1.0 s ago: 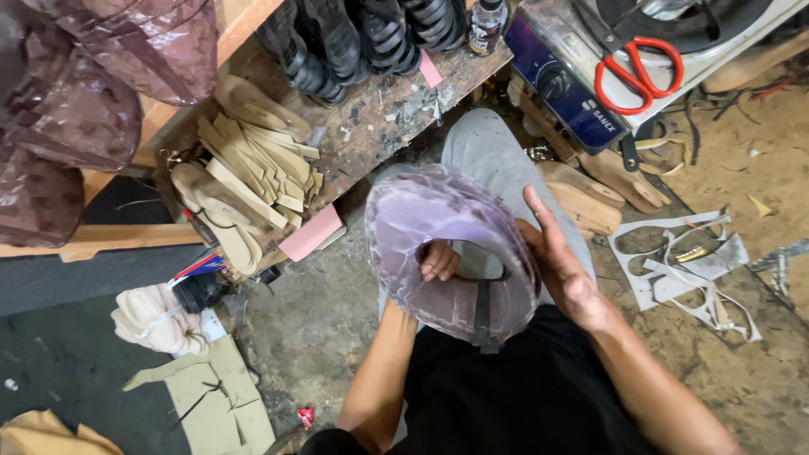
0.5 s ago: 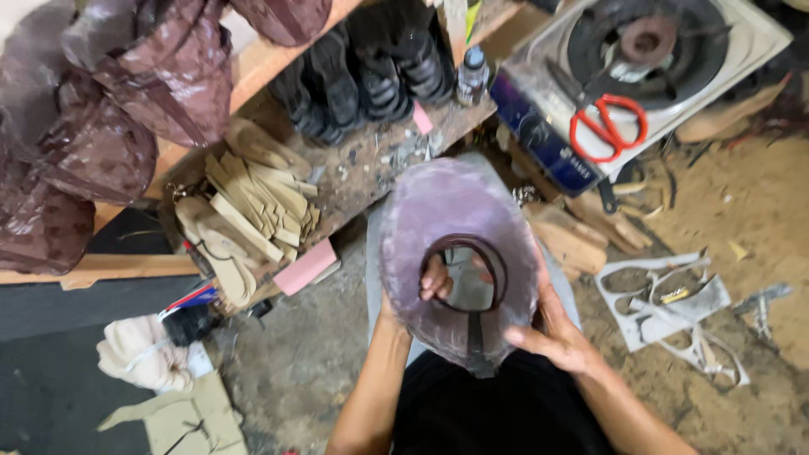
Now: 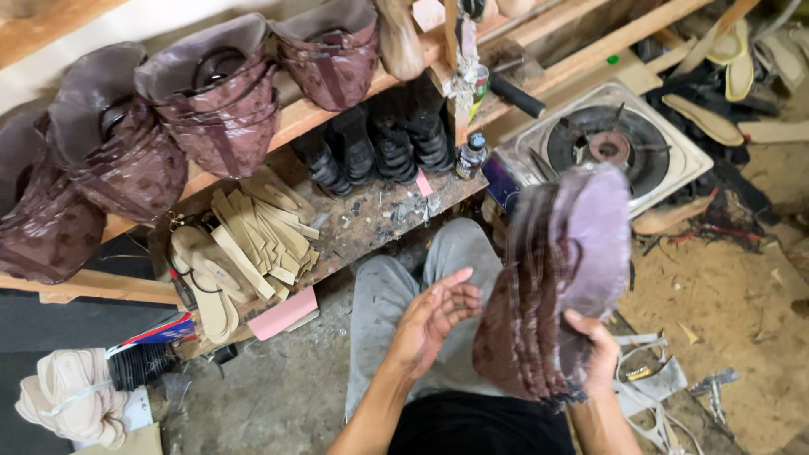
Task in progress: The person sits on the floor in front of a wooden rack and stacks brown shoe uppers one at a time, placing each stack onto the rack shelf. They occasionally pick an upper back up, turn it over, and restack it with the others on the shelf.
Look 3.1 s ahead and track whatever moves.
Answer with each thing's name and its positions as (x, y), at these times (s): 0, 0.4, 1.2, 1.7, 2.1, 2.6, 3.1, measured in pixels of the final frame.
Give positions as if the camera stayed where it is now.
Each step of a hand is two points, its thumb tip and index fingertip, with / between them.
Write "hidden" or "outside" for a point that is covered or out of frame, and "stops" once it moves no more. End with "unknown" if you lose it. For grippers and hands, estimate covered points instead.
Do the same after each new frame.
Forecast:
stack of brown shoe uppers: (556, 284) (568, 248) (382, 142) (341, 32) outside outside outside
left hand: (441, 287)/(470, 272) (464, 320)/(484, 286) (361, 236)/(373, 193) (308, 106)/(337, 65) outside outside outside
right hand: (576, 320)/(547, 301) (593, 282)/(575, 261) (415, 282)/(441, 145) (444, 218)/(477, 127) (505, 239)/(537, 179) (535, 256)/(571, 204) (524, 268)/(556, 218)

